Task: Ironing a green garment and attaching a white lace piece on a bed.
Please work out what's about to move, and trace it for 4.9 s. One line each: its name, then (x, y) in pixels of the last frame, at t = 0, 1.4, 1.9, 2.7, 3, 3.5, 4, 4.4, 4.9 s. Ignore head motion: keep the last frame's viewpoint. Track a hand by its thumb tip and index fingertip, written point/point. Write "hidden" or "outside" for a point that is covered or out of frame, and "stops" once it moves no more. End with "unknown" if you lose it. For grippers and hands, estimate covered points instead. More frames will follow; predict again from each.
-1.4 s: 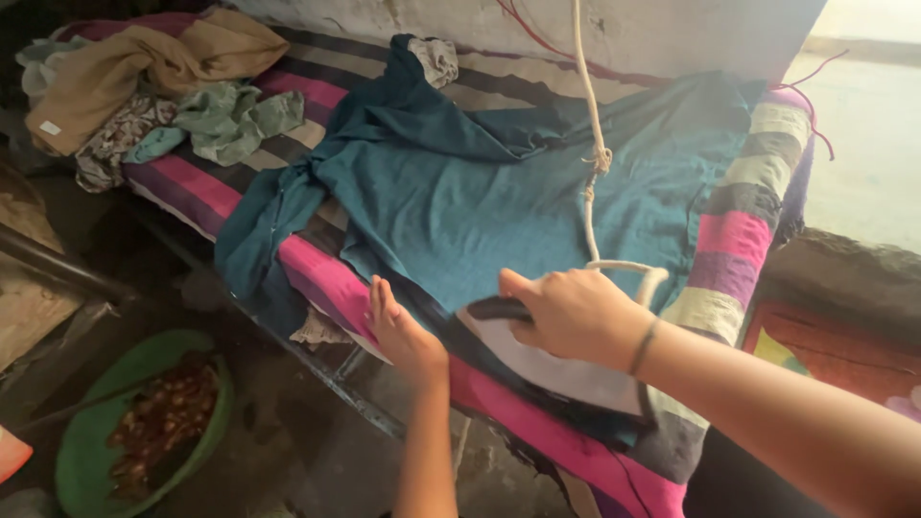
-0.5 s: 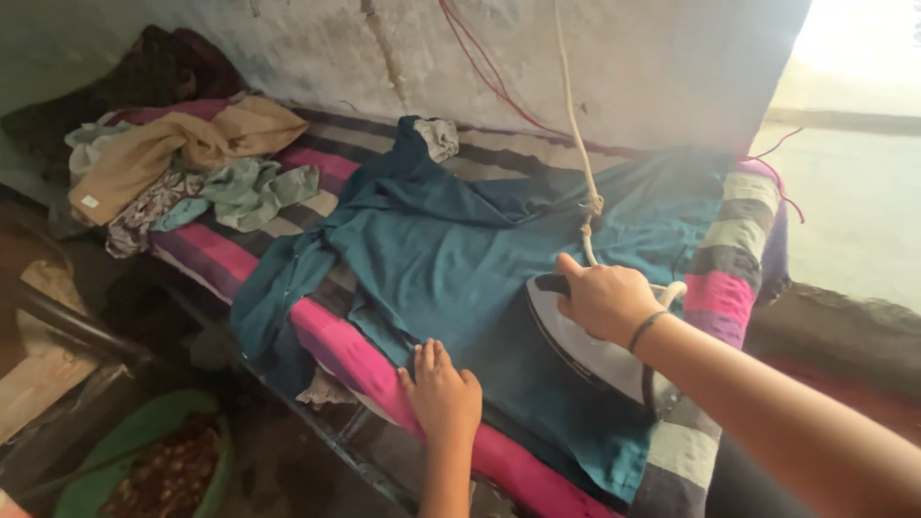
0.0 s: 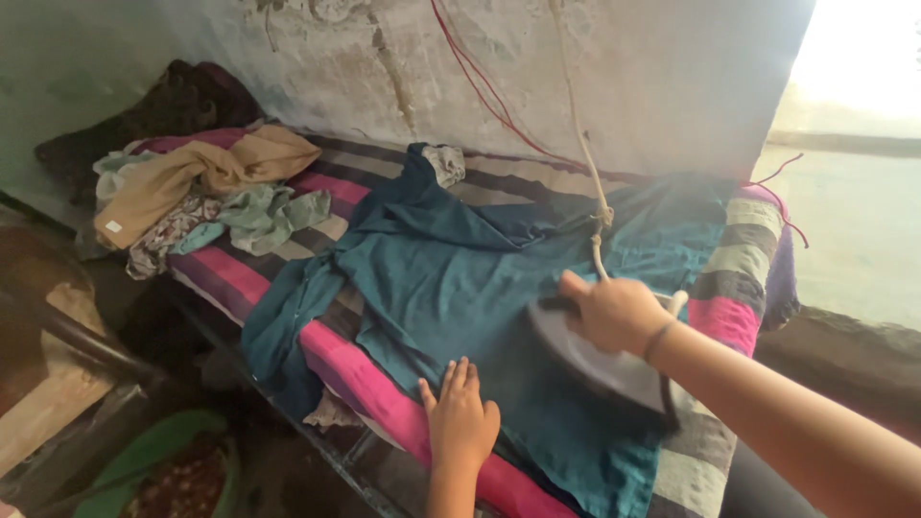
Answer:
white and black clothes iron: (602, 357) (515, 344) (512, 338) (535, 338) (531, 362) (531, 352) (537, 338) (610, 356) (633, 355)
teal green garment: (489, 295) (477, 280) stops
left hand: (484, 401)/(467, 365) (469, 393)/(446, 371) (464, 394)/(435, 371) (460, 399)/(428, 372) (457, 397)/(423, 371) (436, 390)/(425, 363) (431, 384)/(419, 358) (522, 389)/(502, 357) (536, 392)/(513, 361)
right hand: (572, 312)/(578, 277) (489, 326)/(484, 296) (480, 321)/(478, 289) (503, 322)/(496, 286) (498, 344)/(490, 314) (493, 331)/(490, 301) (503, 318)/(502, 290) (572, 325)/(577, 294) (594, 322)/(600, 292)

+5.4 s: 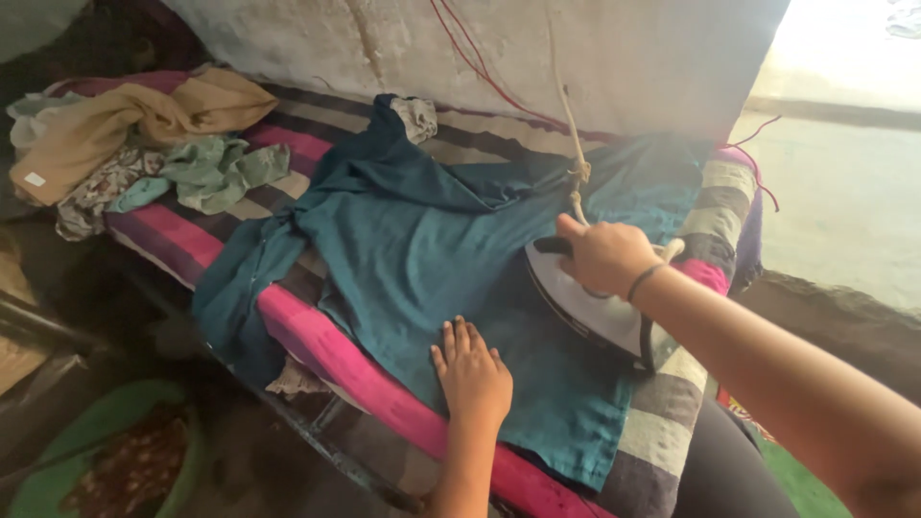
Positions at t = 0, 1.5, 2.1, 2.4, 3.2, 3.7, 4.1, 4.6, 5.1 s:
white and black clothes iron: (596, 299) (564, 311) (600, 317) (573, 328) (581, 276) (536, 239) (543, 250) (557, 249) (568, 248)
left hand: (491, 351)/(466, 323) (495, 360)/(465, 329) (500, 362)/(470, 330) (500, 361)/(473, 330) (505, 366)/(474, 328) (480, 324)/(461, 299) (491, 361)/(466, 335) (478, 324)/(484, 307) (484, 363)/(494, 337)
right hand: (558, 271)/(567, 244) (534, 269)/(544, 242) (562, 277)/(574, 243) (544, 298)/(551, 260) (550, 244)/(565, 217) (523, 234)/(531, 221) (536, 244)/(541, 227) (552, 241)/(568, 226) (561, 238)/(580, 225)

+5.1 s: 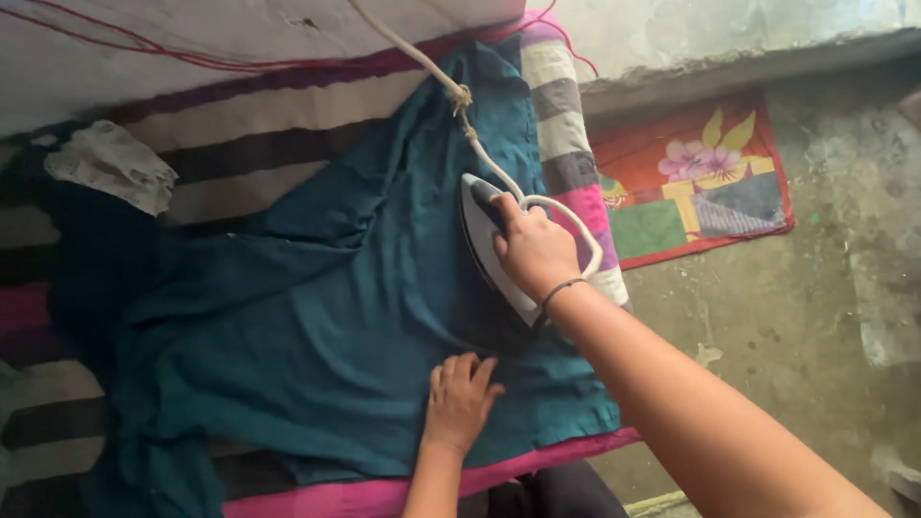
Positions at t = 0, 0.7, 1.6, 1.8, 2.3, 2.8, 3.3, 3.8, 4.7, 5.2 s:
white and black clothes iron: (511, 248) (507, 263) (525, 234) (553, 211) (510, 230) (526, 215) (535, 211) (530, 218) (530, 234) (536, 246)
teal green garment: (360, 317) (359, 315) (365, 328) (354, 315) (371, 304) (315, 278) (330, 271) (347, 290) (350, 326) (340, 312)
left hand: (504, 396)/(491, 365) (478, 349)/(480, 351) (358, 262)/(359, 225) (331, 223)/(330, 200) (371, 187)/(377, 167) (448, 147)/(467, 115) (468, 107)/(463, 101) (264, 173)/(231, 149) (322, 233)/(315, 235) (294, 226)/(277, 209)
right hand: (496, 239)/(502, 208) (492, 251)/(495, 217) (506, 233)/(527, 199) (541, 202)/(569, 168) (508, 230)/(533, 198) (521, 223)/(547, 192) (525, 232)/(549, 202) (528, 229)/(558, 199) (527, 257)/(579, 225) (531, 282)/(567, 260)

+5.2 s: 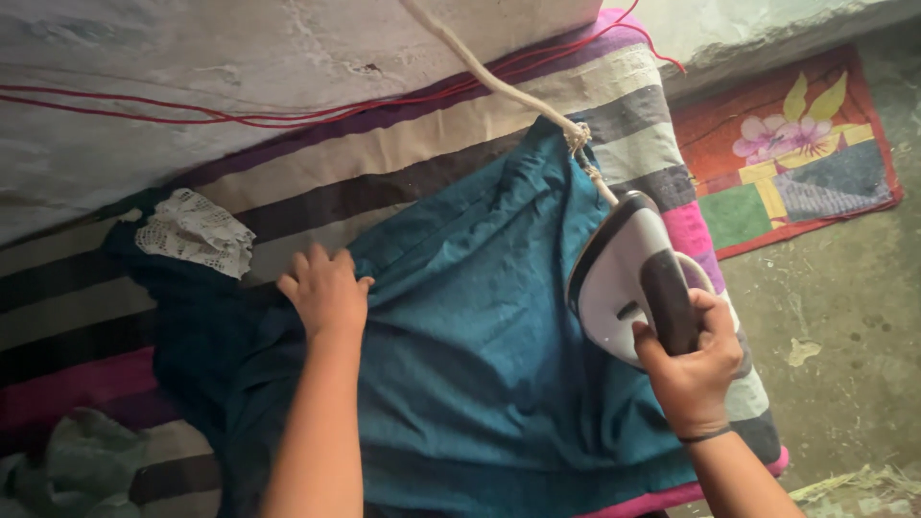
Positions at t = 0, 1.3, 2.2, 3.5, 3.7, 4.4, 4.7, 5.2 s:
white and black clothes iron: (633, 281) (644, 333) (595, 306) stops
teal green garment: (410, 353) (406, 356) (363, 354) (390, 325) (402, 318) (382, 337) (391, 336) (394, 340)
left hand: (363, 280)/(344, 265) (342, 268)/(344, 266) (323, 271)/(320, 266) (315, 311)/(291, 289) (299, 292)/(294, 284) (327, 251)/(309, 220) (360, 259)/(353, 237) (344, 276)/(348, 264)
right hand: (636, 325)/(676, 298) (612, 382)/(696, 386) (387, 268)/(396, 260) (355, 402)/(359, 359) (377, 384)/(375, 372) (389, 287)/(382, 280) (426, 187)/(424, 161) (471, 214)/(456, 200)

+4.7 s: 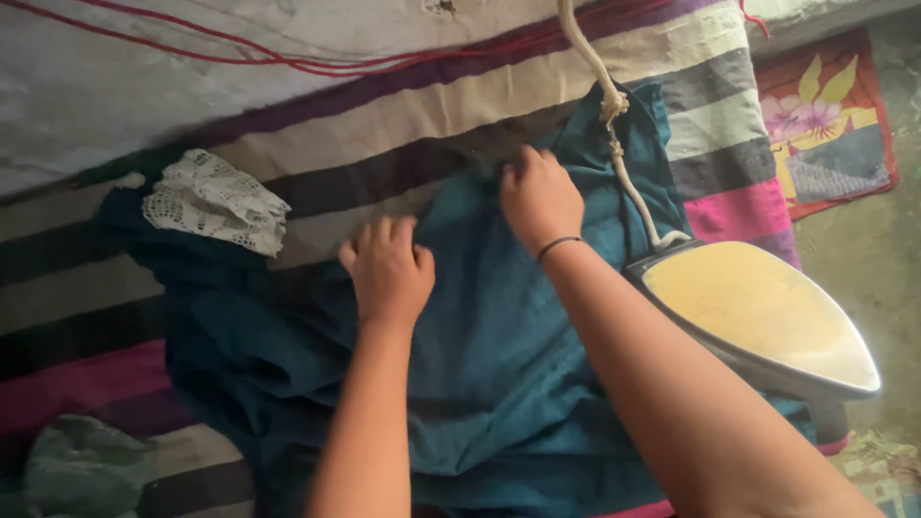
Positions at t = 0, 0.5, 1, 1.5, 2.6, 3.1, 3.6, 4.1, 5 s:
teal green garment: (460, 338) (460, 342) (462, 341) (456, 334) (454, 325) (459, 325) (448, 309) (436, 320) (433, 332)
left hand: (418, 246)/(410, 220) (399, 266)/(404, 253) (394, 260)/(380, 266) (357, 250)/(348, 254) (358, 238)/(362, 200) (389, 257)/(375, 201) (508, 381)/(489, 333) (583, 396)/(577, 363) (517, 389)/(492, 356)
right hand: (509, 164)/(508, 133) (547, 197)/(529, 181) (532, 179)/(530, 181) (548, 170)/(541, 162) (488, 158)/(497, 133) (494, 203)/(495, 153) (556, 409)/(560, 366) (604, 432)/(594, 407) (713, 357)/(756, 324)

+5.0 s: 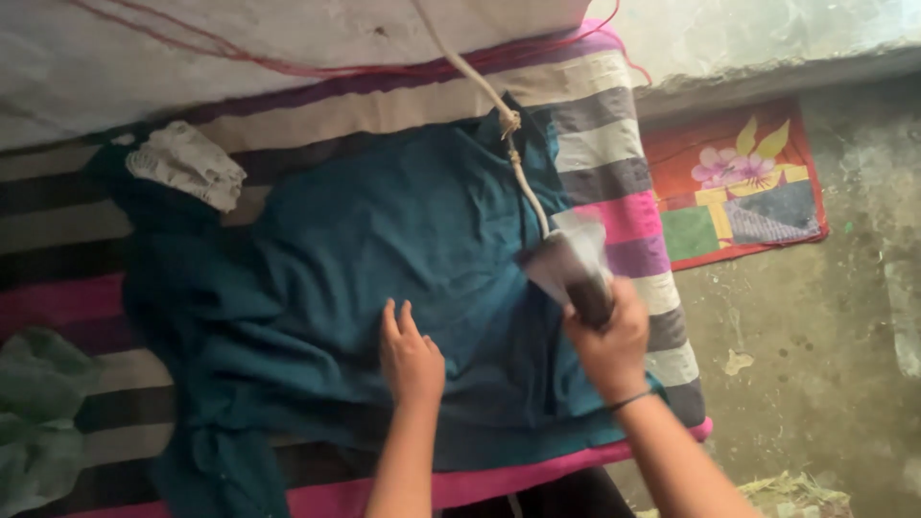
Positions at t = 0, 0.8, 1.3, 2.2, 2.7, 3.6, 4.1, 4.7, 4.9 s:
white and black clothes iron: (573, 270) (402, 223) (398, 210) (385, 203) (363, 214) (358, 276) (337, 250) (368, 215) (379, 197)
teal green garment: (374, 295) (407, 304) stops
left hand: (423, 334)/(405, 302) (391, 326)/(335, 258) (391, 330)/(330, 252) (374, 291)/(325, 225) (379, 301)/(321, 227) (366, 249)/(347, 223) (357, 253)/(329, 217) (390, 220)/(361, 185) (395, 224)/(368, 189)
right hand: (566, 308)/(597, 283) (399, 212)/(416, 184) (396, 193)/(415, 165) (385, 188)/(395, 157) (364, 205)/(376, 174) (368, 262)/(375, 229) (341, 233)/(345, 199) (369, 197)/(380, 159) (376, 179)/(391, 140)

